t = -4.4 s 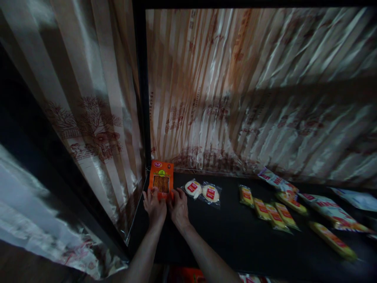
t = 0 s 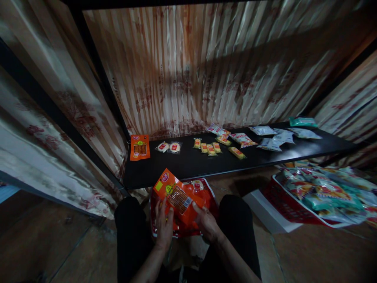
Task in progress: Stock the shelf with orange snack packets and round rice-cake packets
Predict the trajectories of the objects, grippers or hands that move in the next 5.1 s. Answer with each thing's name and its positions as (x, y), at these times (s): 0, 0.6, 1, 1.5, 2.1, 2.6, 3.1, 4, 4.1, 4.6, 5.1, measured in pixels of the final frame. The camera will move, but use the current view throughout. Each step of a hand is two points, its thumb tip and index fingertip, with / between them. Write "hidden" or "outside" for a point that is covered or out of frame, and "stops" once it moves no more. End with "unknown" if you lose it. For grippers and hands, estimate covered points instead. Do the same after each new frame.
orange snack packet: (178, 198) (172, 201) (169, 205) (168, 208) (164, 194) (158, 175) (153, 167) (146, 156) (145, 154) (139, 149) (138, 146)
left hand: (169, 208)/(165, 199) (165, 203)/(170, 199) (166, 203)/(170, 201) (166, 205)/(170, 202) (162, 197)/(162, 193) (155, 177)/(155, 175) (148, 167)/(148, 170) (140, 157)/(140, 155) (140, 156)/(139, 153) (136, 156)/(138, 152) (137, 155)/(136, 152)
right hand: (192, 203)/(187, 202) (178, 220)/(172, 212) (178, 231)/(166, 217) (183, 207)/(181, 198) (175, 195)/(173, 197) (167, 179)/(166, 179) (161, 170)/(161, 173) (153, 159)/(152, 161) (152, 157)/(151, 159) (148, 151)/(147, 153) (146, 148)/(145, 151)

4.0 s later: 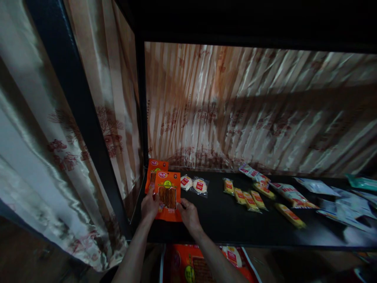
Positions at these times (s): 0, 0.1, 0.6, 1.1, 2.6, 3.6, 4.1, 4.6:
orange snack packet: (168, 196) (167, 193) (160, 182) (158, 178) stops
orange snack packet: (199, 268) (199, 268) (199, 268) (199, 268) (199, 268) (199, 268) (201, 278) (203, 282)
left hand: (159, 195)/(159, 192) (159, 193)/(159, 188) (154, 190)/(155, 185) (154, 189)/(152, 183) (154, 192)/(154, 185) (175, 223)/(181, 215) outside/(196, 270) outside
right hand: (177, 202)/(174, 204) (175, 199)/(172, 200) (169, 188)/(167, 190) (166, 182)/(164, 185) (165, 188)/(164, 181) (180, 225)/(172, 218) outside/(192, 269) outside

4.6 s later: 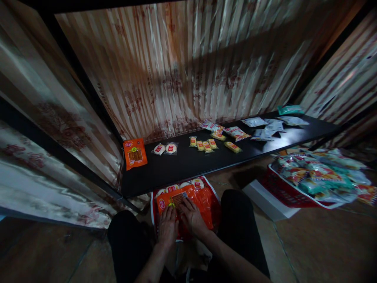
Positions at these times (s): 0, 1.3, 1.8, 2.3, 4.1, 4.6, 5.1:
orange snack packet: (177, 202) (176, 197) (175, 205) (170, 198) (158, 203) (166, 201) (170, 195)
left hand: (174, 221)/(175, 209) (170, 207)/(168, 203) (165, 205)/(166, 202) (165, 205)/(157, 195) (159, 210)/(166, 203) (164, 207)/(162, 198) (163, 203)/(160, 193)
right hand: (184, 215)/(179, 205) (185, 197)/(183, 203) unknown

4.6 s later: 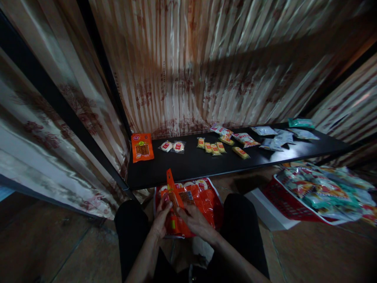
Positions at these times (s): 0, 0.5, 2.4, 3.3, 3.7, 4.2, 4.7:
orange snack packet: (174, 197) (179, 192) (149, 151) (145, 152) stops
left hand: (171, 202)/(168, 194) (170, 198)/(166, 188) (140, 151)/(137, 145) (139, 156)/(139, 152) (139, 157)/(140, 153) stops
right hand: (176, 207)/(172, 208) (186, 192)/(182, 196) unknown

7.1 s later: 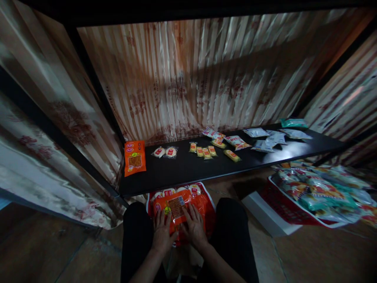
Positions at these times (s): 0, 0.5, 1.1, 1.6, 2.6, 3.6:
orange snack packet: (175, 208) (176, 205) (174, 211) (169, 216) (172, 225) (170, 214)
left hand: (175, 233)/(170, 213) (169, 221)/(172, 215) (162, 215)/(150, 208) (161, 219)/(163, 217) (165, 219)/(168, 216) (164, 218)/(169, 217)
right hand: (186, 224)/(184, 209) (185, 219)/(181, 212) (181, 225)/(176, 223) (171, 230)/(164, 228) (179, 218)/(174, 215) (173, 222)/(173, 209)

